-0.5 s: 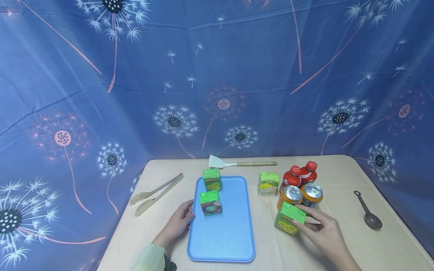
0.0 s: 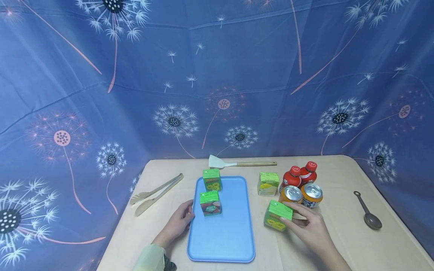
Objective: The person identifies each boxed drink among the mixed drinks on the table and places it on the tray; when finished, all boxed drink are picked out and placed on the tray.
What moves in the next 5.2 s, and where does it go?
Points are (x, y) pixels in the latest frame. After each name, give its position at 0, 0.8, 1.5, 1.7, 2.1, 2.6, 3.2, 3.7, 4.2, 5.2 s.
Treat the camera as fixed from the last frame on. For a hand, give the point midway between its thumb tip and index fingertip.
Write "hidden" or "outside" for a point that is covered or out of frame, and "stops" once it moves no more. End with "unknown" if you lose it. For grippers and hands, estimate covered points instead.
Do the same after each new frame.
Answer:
green drink box with yellow flowers: (279, 216) (260, 207) (248, 197) (245, 194) (240, 190) (237, 185) stops
right hand: (287, 213) (266, 204) (254, 192) (251, 189) (245, 185) (242, 178) (240, 175) (239, 175) (240, 176) (270, 173)

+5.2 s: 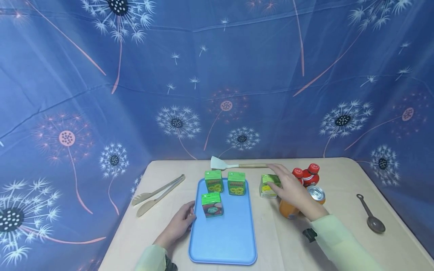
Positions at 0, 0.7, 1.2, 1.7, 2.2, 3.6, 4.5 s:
light green and white drink box: (270, 186) (270, 186) (270, 186) (270, 186) (269, 186) (252, 193) (238, 202)
right hand: (272, 175) (276, 178) (276, 182) (276, 182) (275, 181) (257, 189) (241, 198)

